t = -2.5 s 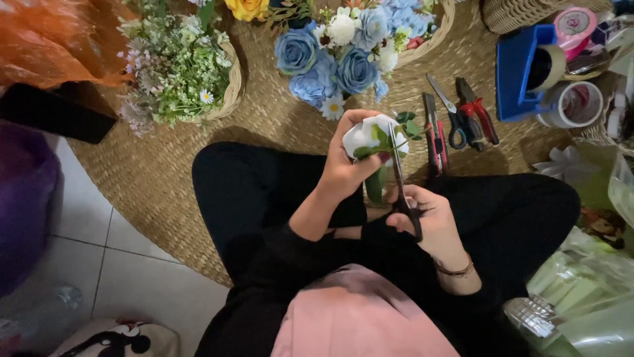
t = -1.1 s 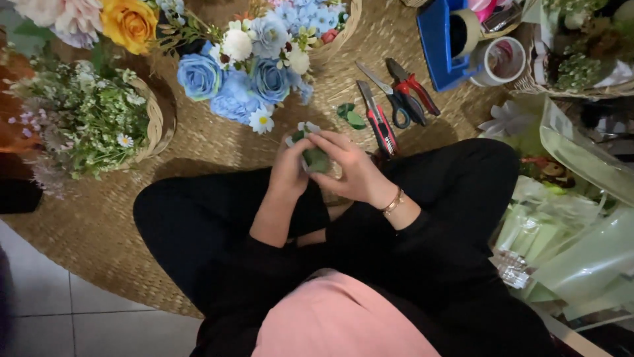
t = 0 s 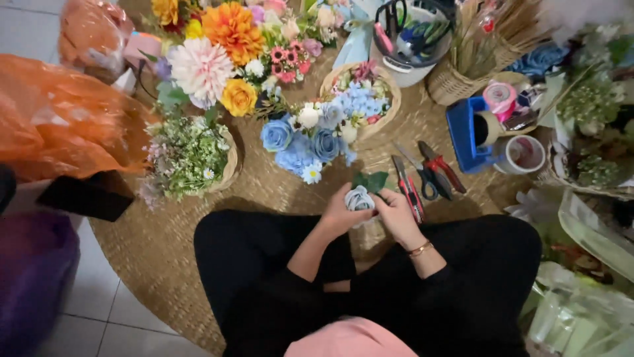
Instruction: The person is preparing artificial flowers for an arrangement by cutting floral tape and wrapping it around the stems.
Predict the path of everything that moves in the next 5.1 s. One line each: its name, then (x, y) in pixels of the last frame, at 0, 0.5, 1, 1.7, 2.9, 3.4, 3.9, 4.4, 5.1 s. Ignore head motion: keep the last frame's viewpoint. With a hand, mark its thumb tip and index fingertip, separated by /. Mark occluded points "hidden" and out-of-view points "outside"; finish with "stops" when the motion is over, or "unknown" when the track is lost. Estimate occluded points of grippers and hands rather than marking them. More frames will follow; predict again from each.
pale blue artificial rose with leaves: (361, 197) (334, 224) (331, 244) (324, 240) (351, 199) stops
thin white tape roll: (525, 154) (525, 154) (525, 154) (525, 154) (525, 154) (525, 154) (531, 164) (501, 201) (501, 201)
left hand: (375, 216)/(349, 185) (343, 232)/(329, 202) (340, 246)/(327, 243) (335, 241)/(324, 229) (363, 194)/(339, 184) (366, 202)/(350, 190) (370, 203)/(351, 191) (366, 199)/(346, 190) (366, 198)/(344, 188)
right hand: (376, 197)/(373, 201) outside (598, 256)/(593, 247) (472, 230)/(479, 215) (396, 185)/(396, 184) (445, 137)/(442, 136) (511, 177)/(520, 180) (514, 165)/(515, 173) (501, 178)/(524, 174)

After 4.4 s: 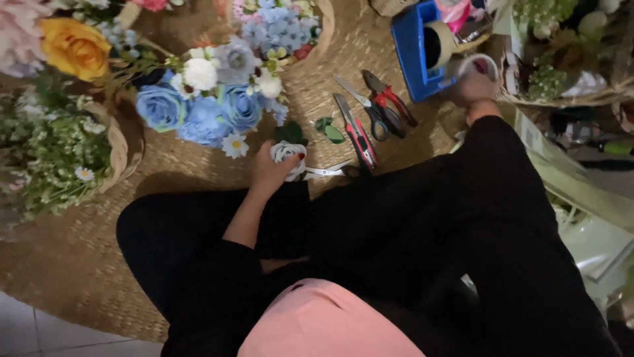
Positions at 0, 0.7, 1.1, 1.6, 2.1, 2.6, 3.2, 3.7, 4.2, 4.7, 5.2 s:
pale blue artificial rose with leaves: (288, 157) (288, 156) (287, 157) (298, 157) (299, 160) (309, 178) (297, 167) (296, 161) (310, 167) (305, 173) (310, 166)
thin white tape roll: (455, 121) (455, 121) (455, 121) (455, 121) (455, 121) (455, 121) (455, 121) (438, 124) (417, 131) stops
left hand: (298, 154)/(275, 143) (299, 153)/(272, 141) (296, 152)/(272, 142) (302, 158)/(289, 140) (308, 172)/(292, 144) (323, 199)/(305, 152) (310, 177)/(282, 132) (307, 175)/(286, 129) (317, 187)/(301, 139) (319, 196)/(302, 145) (310, 183)/(298, 146)
right hand: (459, 79)/(460, 87) (445, 94)/(468, 85) (462, 71)/(466, 74) (458, 81)/(468, 73) (457, 81)/(469, 74) (334, 158)/(327, 143) (367, 120)/(374, 111) (434, 134)/(447, 124) (448, 92)/(458, 99) (330, 160)/(329, 160) (353, 136)/(355, 145)

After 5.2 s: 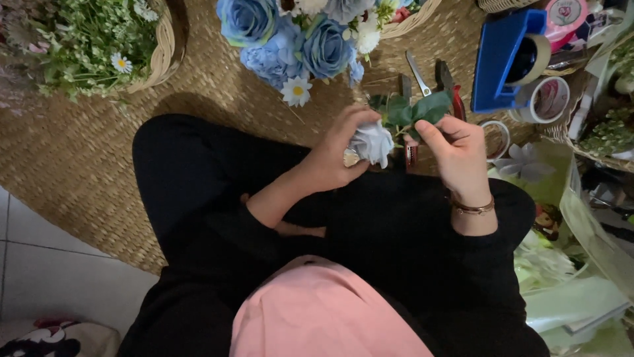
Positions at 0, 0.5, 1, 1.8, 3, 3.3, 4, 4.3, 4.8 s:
pale blue artificial rose with leaves: (373, 142) (371, 143) (372, 145) (370, 148) (362, 140) (362, 139) (360, 136) (365, 142) (364, 145)
left hand: (371, 160)/(380, 116) (369, 158)/(377, 115) (371, 156)/(377, 127) (378, 167)/(375, 110) (371, 161)/(359, 122) (375, 160)/(363, 108) (379, 156)/(355, 108) (378, 162)/(356, 106) (378, 168)/(363, 117)
right hand: (427, 125)/(425, 136) (421, 120)/(418, 122) (404, 130)/(402, 128) (397, 142)/(390, 139) (397, 131)/(395, 127) (392, 137)/(392, 135) (388, 131)/(383, 120) (391, 129)/(385, 123) (393, 129)/(385, 127)

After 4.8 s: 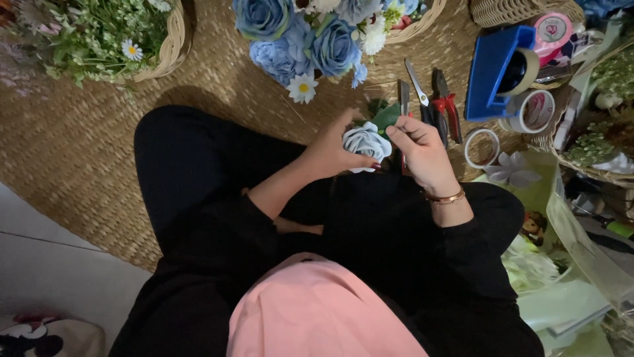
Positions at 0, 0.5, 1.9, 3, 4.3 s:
pale blue artificial rose with leaves: (368, 143) (367, 143) (336, 118) (318, 116) (318, 116)
thin white tape roll: (481, 149) (481, 149) (485, 150) (371, 154) (372, 144)
left hand: (380, 165)/(366, 116) (381, 161)/(362, 114) (337, 130)/(329, 108) (364, 134)/(369, 126) (363, 151)/(376, 135)
right hand: (393, 130)/(386, 127) (397, 129)/(389, 125) (513, 142)/(506, 140) (391, 138)/(379, 123) (377, 143)/(375, 132)

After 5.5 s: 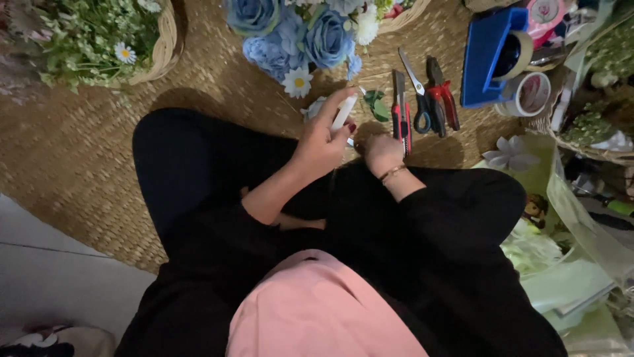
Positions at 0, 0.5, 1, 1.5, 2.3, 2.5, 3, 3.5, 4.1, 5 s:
slim metal scissors with dark handles: (353, 144) (399, 140) (355, 150) (363, 129) (358, 155) (394, 124) (414, 117) (452, 98) (456, 104) (466, 121)
red utility knife: (401, 114) (401, 114) (401, 114) (401, 114) (401, 114) (401, 114) (401, 114) (401, 114) (430, 94) (499, 62)
thin white tape roll: (343, 114) (332, 106) (332, 109) (333, 109) (329, 109) (329, 109) (344, 123) (339, 121) stops
left hand: (348, 123)/(352, 88) (341, 113)/(344, 80) (337, 114)/(345, 83) (338, 116)/(345, 84) (334, 115)/(340, 84) (336, 116)/(340, 86) (362, 134)/(357, 106) (352, 128)/(348, 105) stops
right hand: (376, 145)/(373, 152) (436, 133)/(436, 141) (374, 151)/(376, 151) (376, 136)/(376, 135) (363, 169)/(377, 118) (395, 134)/(422, 89) (416, 109)/(433, 75) (453, 101)/(463, 103) (409, 95)/(426, 86) (479, 74)/(487, 59)

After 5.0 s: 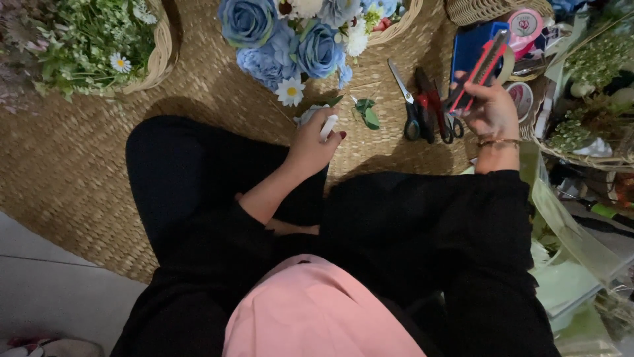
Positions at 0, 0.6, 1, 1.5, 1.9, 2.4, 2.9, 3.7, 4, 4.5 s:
scissors with black and teal handles: (410, 101) (410, 101) (410, 101) (408, 103) (393, 110) (421, 164) (384, 173) (373, 168) (373, 163) (385, 167)
red utility knife: (479, 72) (460, 100) (442, 98) (444, 115) stops
thin white tape roll: (328, 127) (328, 127) (335, 125) (330, 132) (337, 133) (341, 134) (343, 145) (338, 144) (337, 139) (332, 136)
left hand: (342, 134)/(337, 111) (342, 134)/(337, 111) (335, 127)/(342, 111) (334, 135)/(339, 120) (345, 139)/(352, 116) (346, 146)/(357, 122) (347, 156)/(364, 134) (344, 149)/(356, 131) (344, 146)/(354, 117) (338, 139)/(334, 86)
right hand: (463, 83)/(470, 70) (447, 99)/(462, 82) (430, 108)/(429, 107) (419, 117)/(422, 114) (405, 128)/(408, 112) (439, 194)/(428, 163) (396, 198)/(394, 173) (381, 194)/(385, 173) (383, 191)/(385, 171) (400, 197)/(397, 177)

